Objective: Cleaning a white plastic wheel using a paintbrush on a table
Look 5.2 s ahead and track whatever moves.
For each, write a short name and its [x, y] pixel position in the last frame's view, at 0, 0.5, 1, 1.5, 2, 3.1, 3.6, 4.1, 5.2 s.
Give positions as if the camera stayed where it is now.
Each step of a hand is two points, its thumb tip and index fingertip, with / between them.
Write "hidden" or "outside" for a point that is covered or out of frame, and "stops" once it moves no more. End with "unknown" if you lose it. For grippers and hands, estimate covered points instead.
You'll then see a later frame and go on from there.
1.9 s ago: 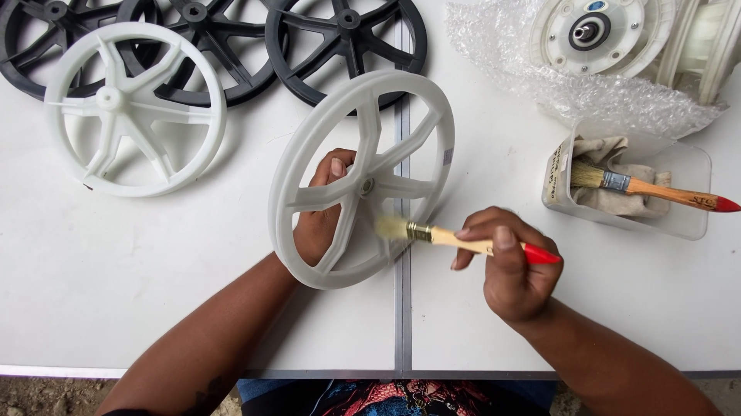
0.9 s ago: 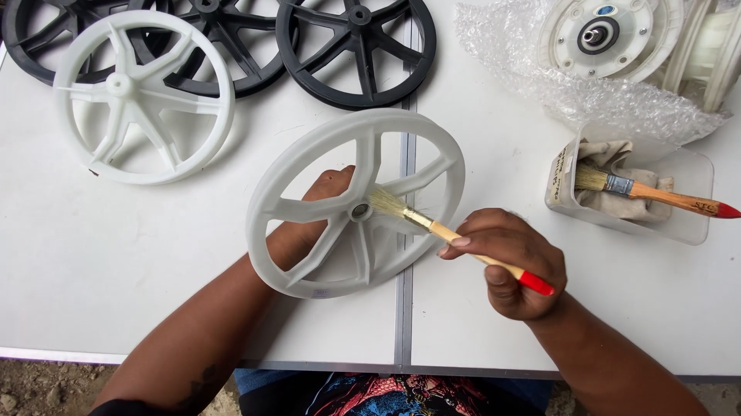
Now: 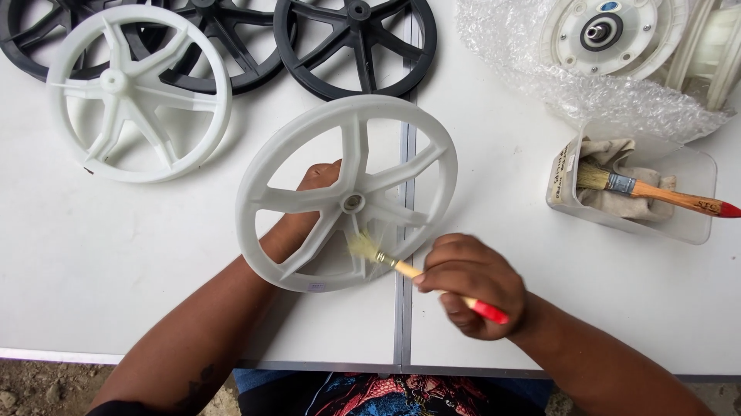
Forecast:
light wooden paintbrush with red tip: [419, 276] [419, 256] [431, 279] [458, 249] [426, 242] [446, 241] [422, 263] [445, 245] [475, 261]
right hand: [444, 301]/[416, 283] [442, 269]/[419, 266] [456, 296]/[429, 291] [484, 303]/[453, 259] [439, 305]/[422, 258] [471, 282]/[436, 250] [439, 292]/[413, 268] [458, 279]/[435, 257] [488, 270]/[461, 267]

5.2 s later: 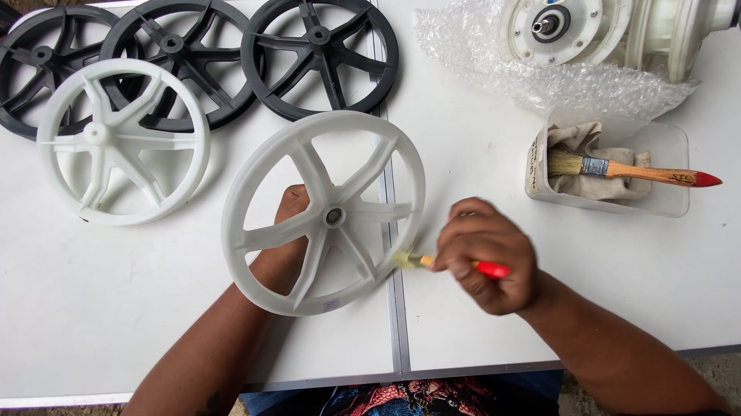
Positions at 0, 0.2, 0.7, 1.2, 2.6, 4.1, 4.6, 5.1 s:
light wooden paintbrush with red tip: [446, 263] [436, 252] [440, 269] [450, 269] [451, 242] [443, 201] [446, 210] [395, 261]
left hand: [323, 190]/[322, 218] [324, 191]/[323, 219] [304, 200]/[301, 222] [316, 216]/[313, 236] [310, 196]/[306, 218] [317, 195]/[310, 217] [320, 199]/[311, 220] [323, 199]/[313, 220]
right hand: [456, 271]/[435, 270] [467, 279]/[432, 260] [438, 314]/[428, 275] [439, 309]/[441, 278] [456, 259]/[454, 246] [460, 233]/[446, 209] [462, 246]/[446, 222] [416, 296]/[403, 261]

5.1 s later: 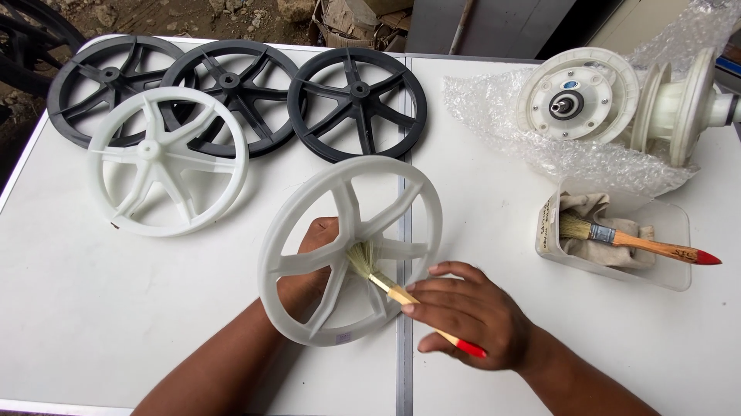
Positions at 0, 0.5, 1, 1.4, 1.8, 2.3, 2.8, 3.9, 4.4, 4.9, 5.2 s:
white plastic spoked wheel: [352, 251] [355, 252] [364, 266] [363, 266] [366, 270] [363, 270] [355, 267] [350, 229] [357, 235] [362, 238] [367, 244]
light wooden paintbrush with red tip: [411, 303] [423, 294] [419, 274] [424, 313] [430, 278] [427, 318] [597, 231] [507, 267] [472, 284] [448, 267] [455, 274]
left hand: [334, 233]/[322, 252] [380, 224]/[361, 252] [364, 232]/[342, 264] [367, 233]/[341, 263] [374, 237]/[349, 267] [366, 238]/[344, 268] [355, 242]/[329, 260] [299, 234]/[286, 242] [305, 247]/[296, 254] [315, 253]/[308, 259] [319, 257]/[314, 261]
right hand: [428, 340]/[418, 303] [443, 322]/[429, 293] [425, 333]/[421, 295] [449, 342]/[426, 317] [444, 334]/[434, 299] [450, 339]/[426, 319] [608, 199]/[593, 226] [537, 286]/[513, 267] [494, 286]/[473, 275] [466, 282]/[452, 271] [476, 275]/[459, 272]

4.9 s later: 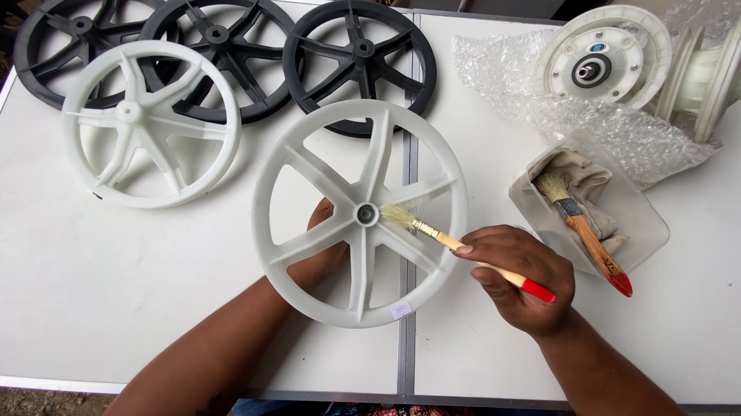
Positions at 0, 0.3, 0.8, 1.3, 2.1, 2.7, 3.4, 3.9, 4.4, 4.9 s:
white plastic spoked wheel: [364, 214] [368, 220] [367, 219] [358, 216] [366, 235] [426, 155] [388, 179] [374, 143] [383, 156] [386, 164]
light wooden paintbrush with red tip: [461, 248] [467, 256] [462, 245] [455, 243] [486, 212] [548, 191] [463, 244] [475, 210] [460, 234] [461, 230]
left hand: [314, 229]/[308, 234] [318, 232]/[314, 237] [333, 225]/[331, 229] [352, 217]/[352, 220] [367, 230]/[366, 219] [337, 167]/[383, 195] [234, 188]/[326, 114] [302, 207]/[293, 100] [307, 215]/[311, 108] [310, 214]/[324, 118]
right hand: [479, 265]/[465, 253] [490, 257]/[472, 253] [480, 255]/[464, 249] [477, 247]/[463, 240] [472, 227]/[480, 196] [539, 207]/[537, 174] [466, 249]/[457, 259] [462, 221]/[463, 220] [464, 249]/[456, 232] [453, 235]/[453, 232]

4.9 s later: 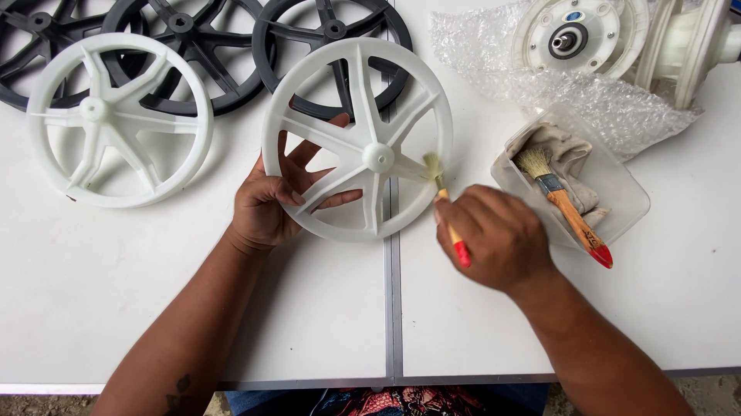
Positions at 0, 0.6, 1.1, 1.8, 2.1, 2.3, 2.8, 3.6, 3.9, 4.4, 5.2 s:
white plastic spoked wheel: [368, 148] [378, 169] [373, 184] [380, 192] [382, 194] [382, 194] [392, 189] [385, 178] [388, 181] [387, 179] [393, 187]
light wooden paintbrush with red tip: [447, 210] [484, 208] [477, 220] [475, 227] [520, 203] [510, 202] [489, 211] [490, 207] [487, 216] [518, 169] [514, 210]
left hand: [294, 203]/[301, 103] [293, 205]/[313, 115] [289, 196]/[328, 126] [293, 199]/[337, 125] [300, 202]/[339, 137] [298, 203]/[341, 127] [310, 221]/[334, 141] [309, 219]/[326, 140] [311, 221]/[326, 143] [311, 222]/[328, 145] [315, 229]/[331, 156]
right hand: [439, 217]/[439, 213] [495, 229]/[471, 208] [476, 204]/[460, 219] [469, 205]/[463, 230] [532, 199]/[505, 200] [519, 205]/[494, 189] [491, 202]/[474, 198] [494, 191]/[478, 193] [499, 199]/[481, 196] [515, 169]/[500, 169] [503, 204]/[489, 200]

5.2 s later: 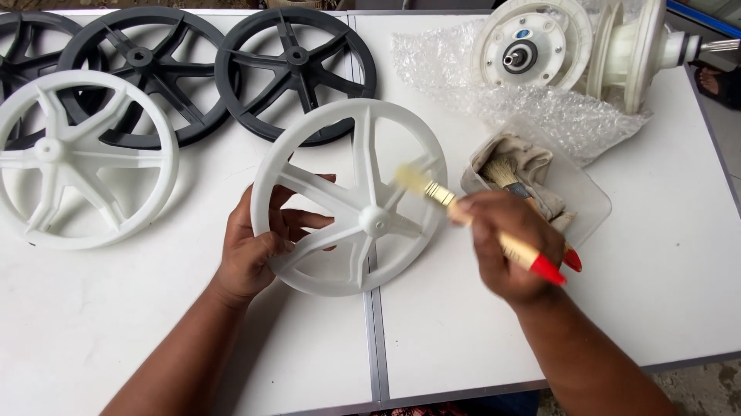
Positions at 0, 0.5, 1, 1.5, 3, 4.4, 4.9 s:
white plastic spoked wheel: [361, 206] [362, 208] [365, 209] [372, 218] [375, 235] [378, 231] [380, 237]
light wooden paintbrush with red tip: [477, 223] [481, 252] [506, 229] [503, 233] [501, 197] [497, 214] [475, 222]
left hand: [285, 255]/[296, 180] [287, 264]/[299, 191] [289, 265]/[297, 198] [304, 267]/[311, 214] [286, 254]/[322, 179] [290, 255]/[320, 179] [297, 258]/[327, 185]
right hand: [466, 218]/[453, 214] [482, 234]/[463, 232] [510, 211]/[484, 213] [509, 219]/[475, 229] [516, 203]/[492, 189] [511, 201]/[484, 206] [491, 203]/[465, 210]

